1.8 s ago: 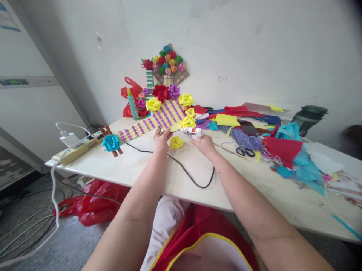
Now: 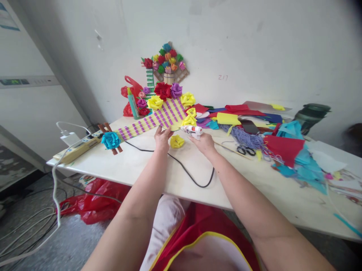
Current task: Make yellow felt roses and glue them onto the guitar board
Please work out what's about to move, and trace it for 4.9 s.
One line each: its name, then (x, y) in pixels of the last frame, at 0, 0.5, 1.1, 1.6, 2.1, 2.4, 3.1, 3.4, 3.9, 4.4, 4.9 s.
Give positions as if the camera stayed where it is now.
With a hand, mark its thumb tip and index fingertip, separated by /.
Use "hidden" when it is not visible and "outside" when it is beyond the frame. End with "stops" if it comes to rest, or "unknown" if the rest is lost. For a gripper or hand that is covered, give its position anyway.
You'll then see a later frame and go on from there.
striped guitar board with felt roses: (161, 118) (161, 118) (160, 117) (158, 118) (150, 119) (147, 120) (150, 119) (149, 119) (148, 119) (154, 118) (159, 118)
white hot glue gun: (193, 130) (192, 130) (192, 131) (193, 131) (192, 133) (198, 139) (201, 141) (203, 141) (205, 143) stops
yellow felt rose: (176, 142) (176, 142) (176, 142) (176, 142) (176, 142) (176, 142) (176, 142) (176, 142) (175, 142) (181, 130) (178, 128)
left hand: (172, 127)/(166, 125) (172, 126)/(167, 125) (172, 126)/(166, 126) (171, 126)/(165, 125) (164, 125)/(158, 125) (161, 125)/(156, 126) (164, 125)/(158, 125) (163, 124)/(157, 124) (163, 124)/(156, 127) (168, 125)/(162, 124) (172, 127)/(167, 126)
right hand: (189, 137)/(192, 136) (188, 138)/(191, 136) (187, 139)/(190, 137) (189, 138)/(192, 136) (190, 140)/(194, 137) (201, 143)/(201, 140) (182, 139)/(187, 138) (179, 140)/(181, 138) (177, 143)/(177, 141) (181, 128)/(183, 127) (181, 128)/(187, 123)

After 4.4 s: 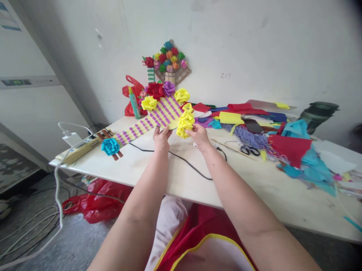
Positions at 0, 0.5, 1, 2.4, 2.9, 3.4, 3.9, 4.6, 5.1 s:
striped guitar board with felt roses: (156, 117) (161, 117) stops

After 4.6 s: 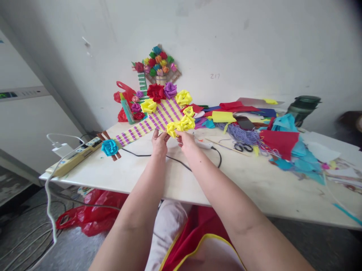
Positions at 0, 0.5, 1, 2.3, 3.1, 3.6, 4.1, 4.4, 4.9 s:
left hand: (168, 132)/(161, 131) (169, 132)/(162, 130) (169, 132)/(162, 132) (170, 131)/(164, 130) (169, 131)/(164, 129) (170, 131)/(164, 130) (171, 130)/(166, 127) (171, 130)/(164, 124) (172, 130)/(165, 124)

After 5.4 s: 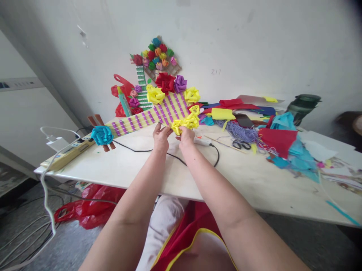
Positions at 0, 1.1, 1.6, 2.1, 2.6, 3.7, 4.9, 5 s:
striped guitar board with felt roses: (158, 112) (147, 120) (145, 125) (150, 119) (156, 115) stops
yellow felt rose: (178, 126) (167, 125) (164, 127) (169, 127) (174, 130) stops
left hand: (171, 125)/(164, 119) (160, 128)/(153, 125) (158, 128)/(148, 127) (162, 127)/(157, 125) (169, 127)/(164, 124) stops
right hand: (179, 127)/(180, 127) (185, 126)/(184, 127) (198, 130)/(196, 130) (187, 133)/(184, 128) (183, 135)/(178, 131) (180, 134)/(177, 130) (179, 135)/(176, 137) (179, 135)/(176, 136)

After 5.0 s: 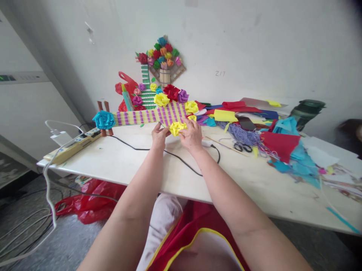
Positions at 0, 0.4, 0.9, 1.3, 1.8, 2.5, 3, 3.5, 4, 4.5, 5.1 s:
right hand: (181, 134)/(178, 135) (180, 132)/(177, 134) (185, 131)/(181, 130) (180, 133)/(178, 131) (186, 131)/(183, 127) (181, 130)/(176, 127) (181, 129)/(176, 126) (181, 127)/(176, 125) (180, 128)/(175, 128) (180, 128)/(174, 129) (186, 128)/(180, 124)

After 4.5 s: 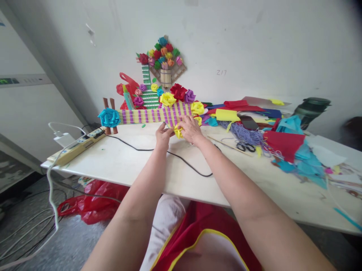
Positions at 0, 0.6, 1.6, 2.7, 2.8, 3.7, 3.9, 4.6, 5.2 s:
right hand: (182, 128)/(176, 129) (188, 128)/(181, 124) (187, 130)/(181, 125) (184, 129)/(180, 129) (183, 127)/(180, 128) (183, 128)/(180, 129) (182, 128)/(180, 129) (190, 128)/(186, 128) (188, 130)/(185, 130)

